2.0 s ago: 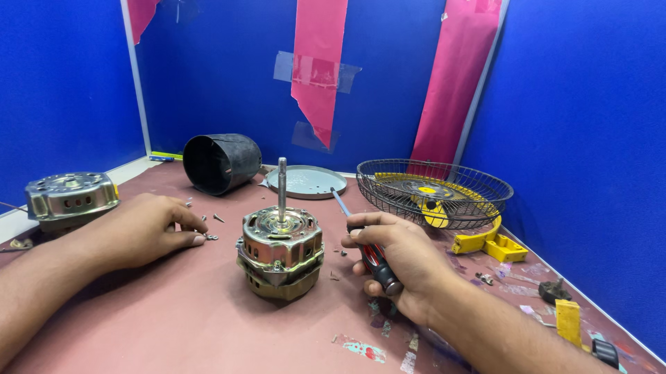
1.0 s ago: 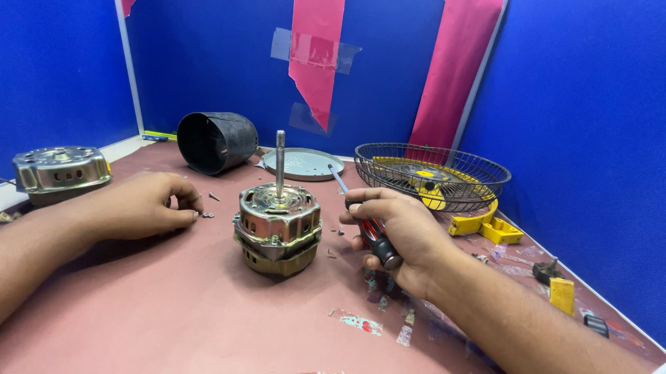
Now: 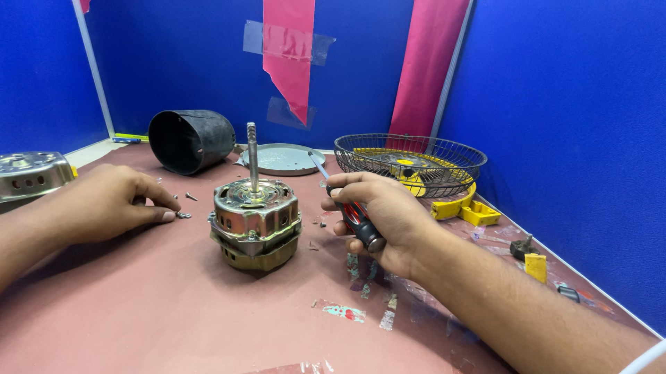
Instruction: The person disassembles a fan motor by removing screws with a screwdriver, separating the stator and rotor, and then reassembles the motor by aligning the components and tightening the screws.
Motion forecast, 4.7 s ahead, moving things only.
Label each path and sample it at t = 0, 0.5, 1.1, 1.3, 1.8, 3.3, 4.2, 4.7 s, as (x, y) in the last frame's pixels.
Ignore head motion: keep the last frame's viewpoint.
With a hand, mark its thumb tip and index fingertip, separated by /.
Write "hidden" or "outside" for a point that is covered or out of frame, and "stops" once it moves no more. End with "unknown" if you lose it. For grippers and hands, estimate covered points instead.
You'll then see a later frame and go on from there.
red and black screwdriver: (348, 208) (348, 208) (351, 172) (344, 167) (360, 176) (342, 195) (344, 190) (345, 187)
left hand: (169, 220)/(174, 211) (168, 187)/(171, 179) (166, 153)/(190, 158) (177, 153)/(197, 160) (211, 210)/(215, 200) (219, 237)/(217, 227) (218, 233)/(218, 224) (221, 232)/(220, 224)
right hand: (339, 195)/(329, 182) (339, 194)/(330, 183) (357, 193)/(340, 139) (339, 171)/(338, 150) (327, 175)/(330, 175) (302, 221)/(321, 192) (305, 208)/(318, 187) (301, 207)/(314, 179)

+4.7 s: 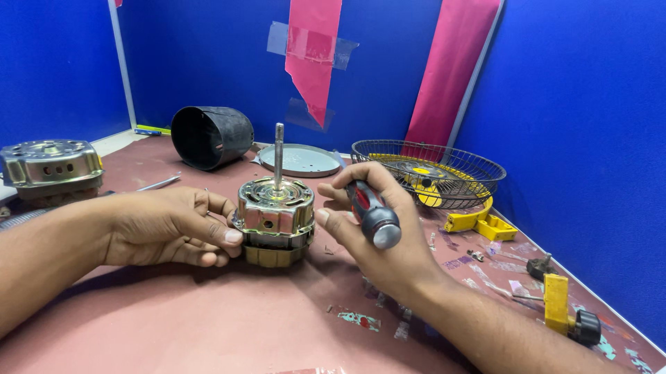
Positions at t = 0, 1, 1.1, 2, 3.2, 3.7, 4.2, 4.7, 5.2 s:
red and black screwdriver: (363, 199) (371, 201) (371, 200) (372, 203) (423, 160) (402, 148) (378, 167) (384, 164) (390, 163)
brass-colored fan motor with shaft: (275, 221) (295, 218) (295, 218) (297, 217) (297, 219) (295, 219) (297, 217) stops
left hand: (238, 236)/(237, 228) (270, 239)/(265, 232) (271, 239)/(266, 232) (270, 238)/(260, 230) (262, 239)/(259, 231) (263, 242)/(254, 229) (265, 241)/(263, 229) (271, 243)/(263, 238) (269, 245)/(267, 239)
right hand: (319, 216)/(333, 189) (331, 216)/(345, 198) (329, 218)/(345, 198) (330, 223)/(344, 200) (387, 152)/(386, 132) (390, 141)/(371, 161) (362, 164)/(354, 180) (366, 159)/(354, 168) (379, 152)/(366, 165)

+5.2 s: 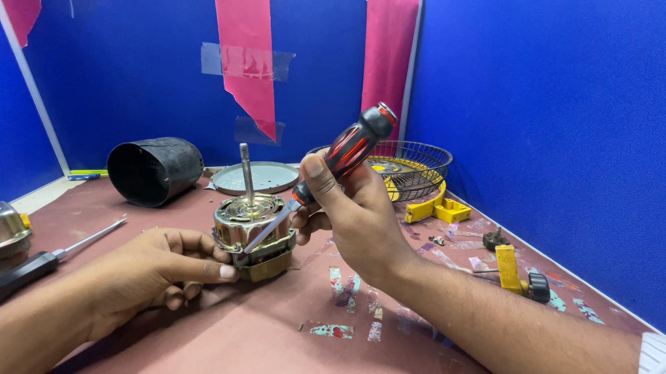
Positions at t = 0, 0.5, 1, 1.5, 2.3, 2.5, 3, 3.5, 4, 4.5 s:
red and black screwdriver: (326, 170) (322, 174) (328, 172) (339, 159) (319, 156) (277, 140) (236, 132) (241, 136) (247, 138) (265, 155)
left hand: (226, 274)/(224, 268) (228, 272)/(223, 267) (224, 267)/(222, 262) (235, 265)/(226, 262) (236, 266)/(229, 266) (234, 266)/(226, 265) (236, 280)/(227, 267) (237, 284)/(234, 263) (223, 254)/(236, 258) (235, 207)/(242, 249)
right hand: (311, 163)/(305, 176) (304, 169)/(302, 185) (323, 156)/(310, 175) (335, 142)/(329, 158) (299, 146)/(297, 160) (251, 132)/(257, 145) (202, 158)/(258, 32) (201, 156)/(266, 16) (206, 151)/(272, 14) (248, 171)/(305, 45)

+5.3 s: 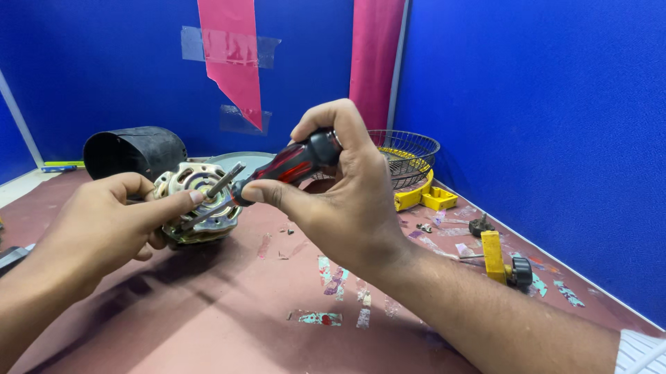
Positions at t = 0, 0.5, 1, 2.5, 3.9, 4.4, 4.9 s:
red and black screwdriver: (273, 175) (278, 200) (278, 197) (308, 192) (300, 193) (298, 191) (300, 198)
brass-colored fan motor with shaft: (198, 204) (202, 205) (208, 198) (230, 200) stops
left hand: (197, 198)/(171, 222) (210, 203)/(168, 199) (209, 190)/(167, 181) (241, 208)/(202, 143) (236, 200)/(186, 152) (236, 199)/(183, 153) (235, 201)/(200, 161)
right hand: (249, 185)/(294, 132) (286, 216)/(302, 191) (282, 215)/(290, 189) (313, 209)/(323, 189) (305, 214)/(299, 188) (301, 213)/(299, 185) (301, 214)/(305, 195)

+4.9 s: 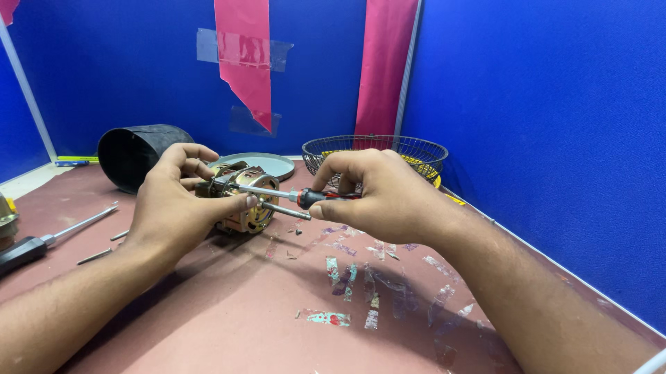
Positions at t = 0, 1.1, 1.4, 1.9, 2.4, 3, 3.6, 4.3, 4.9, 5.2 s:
red and black screwdriver: (313, 198) (320, 201) (313, 204) (317, 217) (320, 201) (311, 209) (315, 200) stops
left hand: (248, 200)/(214, 160) (248, 201)/(205, 174) (249, 201)/(202, 173) (248, 200)/(203, 171) (246, 202)/(199, 177) (242, 197)/(203, 180) (244, 199)/(203, 185) (244, 201)/(209, 188) (247, 200)/(210, 183) (248, 203)/(213, 181)
right hand: (314, 215)/(318, 196) (330, 223)/(331, 192) (317, 216)/(313, 199) (329, 218)/(328, 217) (331, 217)/(335, 197) (339, 227)/(341, 209) (327, 210)/(332, 197) (339, 223)/(339, 203) (333, 230)/(337, 207) (345, 227)/(338, 202)

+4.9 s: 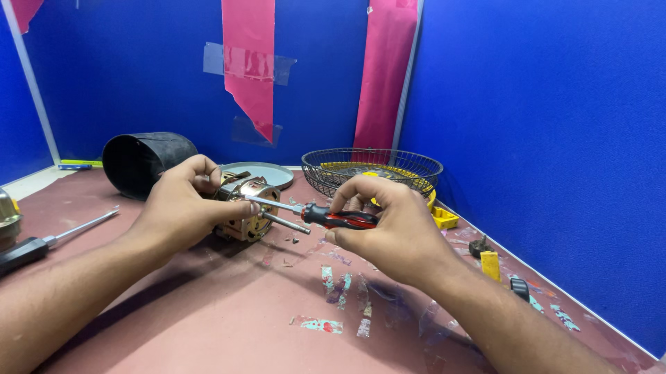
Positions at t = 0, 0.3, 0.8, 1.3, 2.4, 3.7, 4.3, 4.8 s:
red and black screwdriver: (316, 214) (316, 212) (308, 214) (305, 218) (315, 217) (316, 217) (312, 229) (314, 216)
right hand: (333, 239)/(337, 216) (344, 236)/(338, 212) (329, 217)/(327, 203) (318, 235)/(312, 207) (339, 237)/(339, 215) (332, 233)/(338, 214) (317, 254)/(316, 218) (323, 228)/(323, 208)

